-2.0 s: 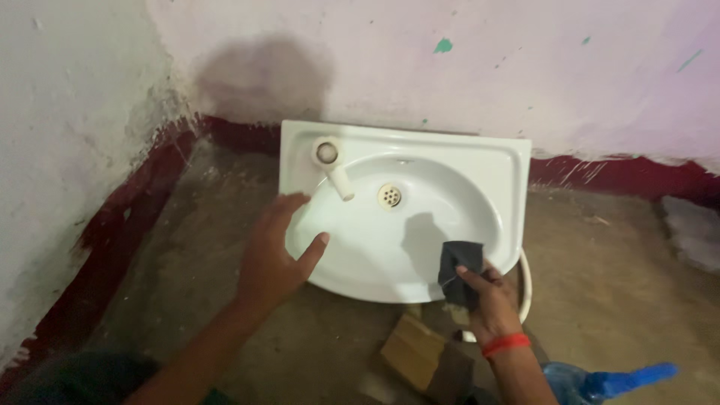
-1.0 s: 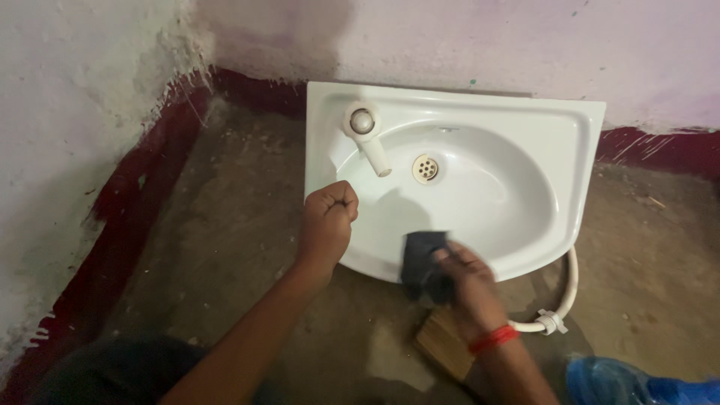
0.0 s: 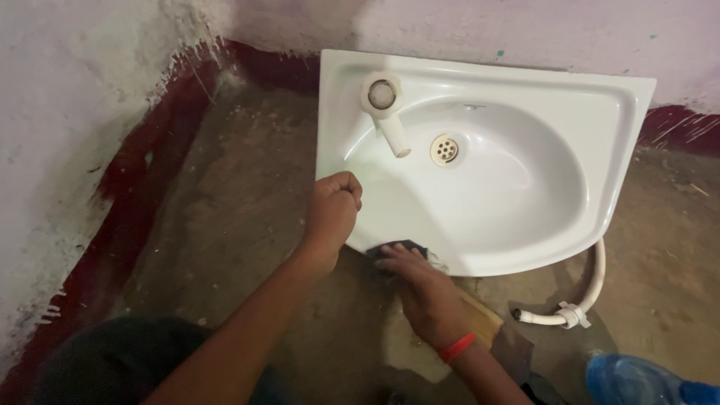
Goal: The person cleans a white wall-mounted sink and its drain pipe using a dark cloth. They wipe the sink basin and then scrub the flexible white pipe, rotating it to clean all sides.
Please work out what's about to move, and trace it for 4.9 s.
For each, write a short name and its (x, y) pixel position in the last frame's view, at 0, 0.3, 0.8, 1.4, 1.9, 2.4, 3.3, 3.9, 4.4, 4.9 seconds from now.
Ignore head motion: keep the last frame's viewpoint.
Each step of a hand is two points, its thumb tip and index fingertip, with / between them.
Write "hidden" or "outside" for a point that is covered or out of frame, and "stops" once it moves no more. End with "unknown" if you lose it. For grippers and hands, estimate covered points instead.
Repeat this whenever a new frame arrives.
dark scrubbing cloth: (396, 255) (391, 268) (401, 229) (403, 268) (434, 264) (451, 267) (455, 265) (545, 229) (455, 258) (544, 242)
left hand: (346, 207)/(357, 208) (339, 206)/(347, 209) (330, 196)/(338, 195) (318, 190)/(330, 190) (315, 182)/(326, 180) (395, 184)/(421, 179) (399, 236)/(432, 71) (376, 225)/(370, 166) (352, 195)/(319, 173) (356, 191)/(347, 182)
right hand: (404, 281)/(381, 262) (400, 291)/(375, 283) (411, 239)/(398, 219) (412, 302)/(393, 285) (454, 282)/(429, 259) (468, 276)/(450, 257) (478, 274)/(460, 255) (553, 243)/(548, 224) (463, 284)/(448, 258) (550, 251)/(545, 229)

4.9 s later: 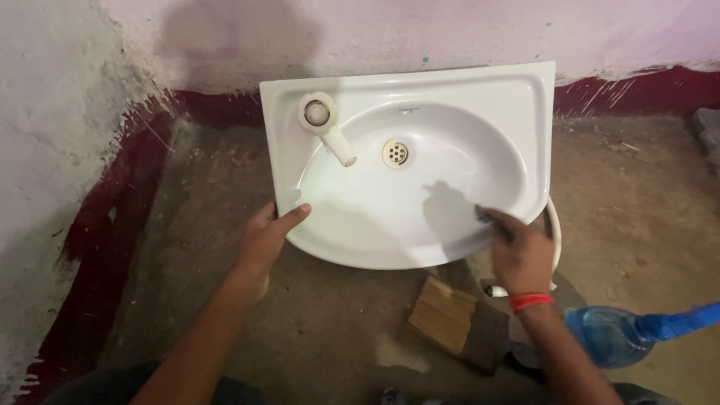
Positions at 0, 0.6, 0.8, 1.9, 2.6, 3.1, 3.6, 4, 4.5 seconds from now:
dark scrubbing cloth: (491, 219) (383, 282) (483, 216) (322, 250) (434, 253) (363, 255) (303, 243) (430, 292) (489, 269)
flexible white pipe: (557, 247) (557, 247) (557, 247) (557, 247) (557, 247) (557, 247) (557, 247) (557, 247) (498, 242)
white ceramic sink with tap: (412, 165) (412, 165) (412, 165) (401, 168) (400, 166) (387, 169) (397, 168) (376, 176) (402, 167)
left hand: (306, 208)/(301, 202) (302, 205)/(300, 200) (299, 203)/(302, 203) (268, 185)/(295, 210) (268, 179)/(296, 198) (264, 179)/(296, 205) (270, 178)/(303, 207) (266, 192)/(285, 209) (424, 291)/(419, 269)
right hand: (498, 226)/(489, 208) (392, 269)/(387, 253) (481, 228)/(476, 208) (327, 265)/(323, 243) (423, 267)/(421, 245) (351, 266)/(354, 248) (300, 259)/(295, 239) (450, 273)/(432, 258) (502, 275)/(507, 259)

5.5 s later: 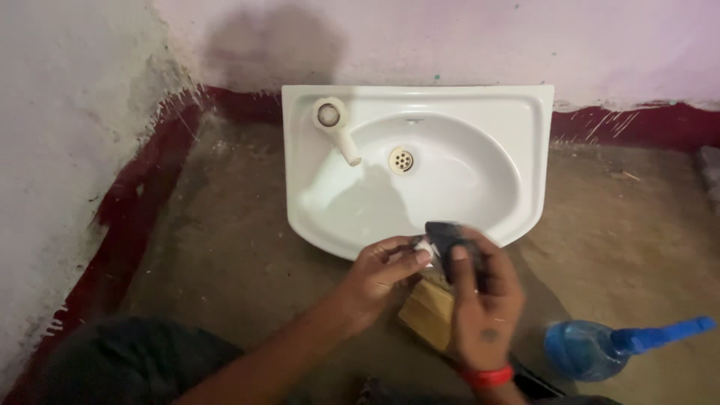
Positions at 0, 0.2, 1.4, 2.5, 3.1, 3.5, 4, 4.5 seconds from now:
dark scrubbing cloth: (452, 247) (428, 260) (495, 285) (513, 277) (420, 248) (418, 246) (439, 283) (469, 248)
flexible white pipe: (428, 250) (480, 274) (475, 280) (456, 277) (402, 277) (401, 274) (419, 276) (411, 278)
left hand: (421, 257)/(431, 248) (421, 261)/(429, 246) (456, 283)/(444, 289) (438, 271)/(422, 286) (405, 246)/(384, 274) (404, 243)/(392, 270) (420, 259)/(390, 282) (407, 247)/(386, 273)
right hand: (459, 256)/(464, 232) (440, 279)/(435, 253) (492, 292)/(480, 257) (526, 248)/(506, 235) (426, 254)/(422, 237) (428, 248)/(417, 244) (430, 255)/(416, 261) (473, 247)/(470, 226)

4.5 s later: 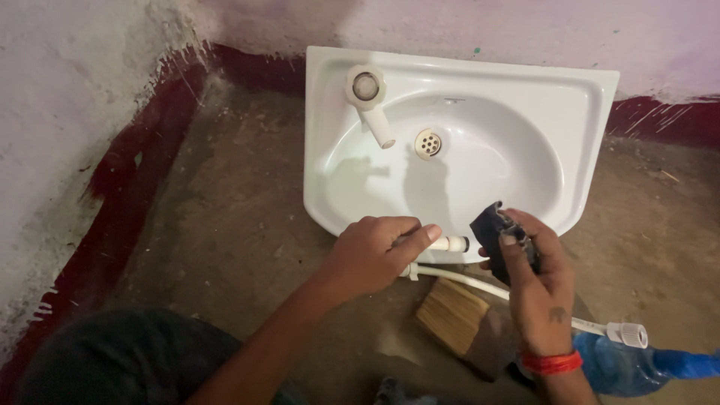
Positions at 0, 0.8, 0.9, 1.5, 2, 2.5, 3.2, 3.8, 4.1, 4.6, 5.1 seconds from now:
dark scrubbing cloth: (501, 240) (455, 257) (454, 256) (470, 255) (470, 264) (472, 254) (482, 250) (453, 245) (464, 245) (463, 249) (463, 255)
flexible white pipe: (441, 264) (441, 272) (441, 270) (449, 271) (443, 272) (442, 271) (441, 248) (432, 244) (437, 243) (440, 249) (433, 251)
left hand: (436, 232)/(409, 259) (445, 252)/(418, 263) (443, 251)/(419, 262) (447, 256)/(418, 269) (443, 252)/(425, 261) (442, 257)/(422, 266) (426, 244)/(410, 262) (426, 245)/(406, 251) (426, 248)/(404, 255) stops
right hand: (505, 239)/(504, 217) (454, 263)/(449, 244) (455, 262)/(449, 242) (484, 238)/(463, 242) (461, 257)/(451, 249) (470, 258)/(459, 248) (479, 257)/(477, 228) (450, 255)/(448, 226) (457, 251)/(454, 229) (460, 258)/(455, 237) (476, 256)/(474, 220)

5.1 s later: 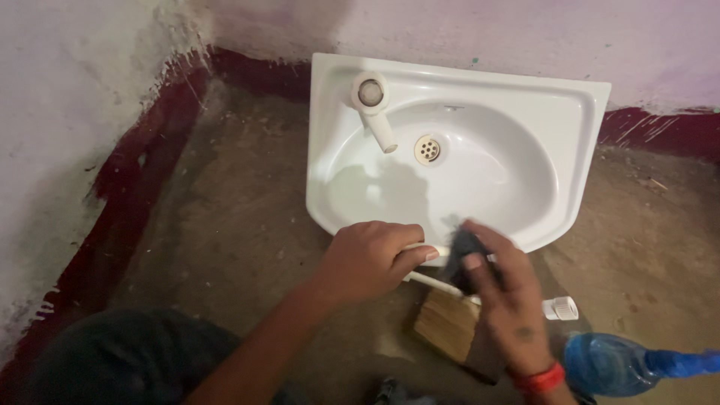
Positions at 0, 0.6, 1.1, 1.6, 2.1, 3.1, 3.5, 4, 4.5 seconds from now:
dark scrubbing cloth: (466, 258) (448, 252) (454, 268) (490, 255) (465, 253) (473, 255) (483, 259) (474, 256) (459, 271)
flexible white pipe: (436, 253) (426, 248) (428, 254) (448, 245) (442, 246) (436, 241) (447, 239) (447, 244) (441, 252)
left hand: (433, 252)/(410, 255) (432, 250)/(412, 253) (435, 253)/(414, 254) (432, 245)/(411, 247) (434, 250)/(413, 251) (427, 248)/(418, 249) (425, 236)/(412, 245) (434, 244)/(412, 252) (434, 249)/(413, 256)
right hand: (478, 258)/(476, 224) (447, 265)/(451, 235) (447, 263)/(449, 238) (493, 247)/(497, 225) (463, 258)/(462, 232) (476, 258)/(476, 231) (493, 258)/(493, 232) (471, 257)/(473, 227) (460, 265)/(457, 240)

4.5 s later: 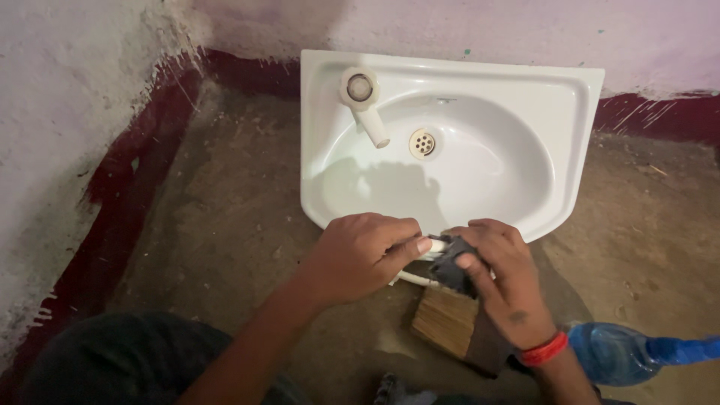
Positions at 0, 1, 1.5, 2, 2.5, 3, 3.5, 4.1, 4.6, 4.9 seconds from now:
dark scrubbing cloth: (453, 264) (487, 269) (448, 254) (430, 259) (475, 238) (448, 235) (469, 254) (535, 226) (445, 235) (441, 258)
flexible white pipe: (434, 245) (445, 260) (422, 237) (416, 272) (434, 229) (428, 232) (432, 231) (445, 220) (427, 232) (436, 221)
left hand: (426, 243)/(406, 250) (428, 239)/(418, 243) (407, 224)/(396, 239) (422, 231)/(413, 240) (408, 216)/(397, 236) (418, 221)/(407, 234) (414, 217)/(404, 237) (404, 206)/(395, 231) (422, 220)/(417, 234) (413, 211)/(408, 231)
right hand: (455, 258)/(451, 233) (494, 237)/(474, 256) (457, 250)/(448, 230) (441, 249)/(441, 236) (465, 247)/(476, 220) (443, 248)/(447, 217) (465, 256)/(467, 226) (557, 216)/(534, 207) (444, 246)/(447, 215) (444, 269)/(443, 246)

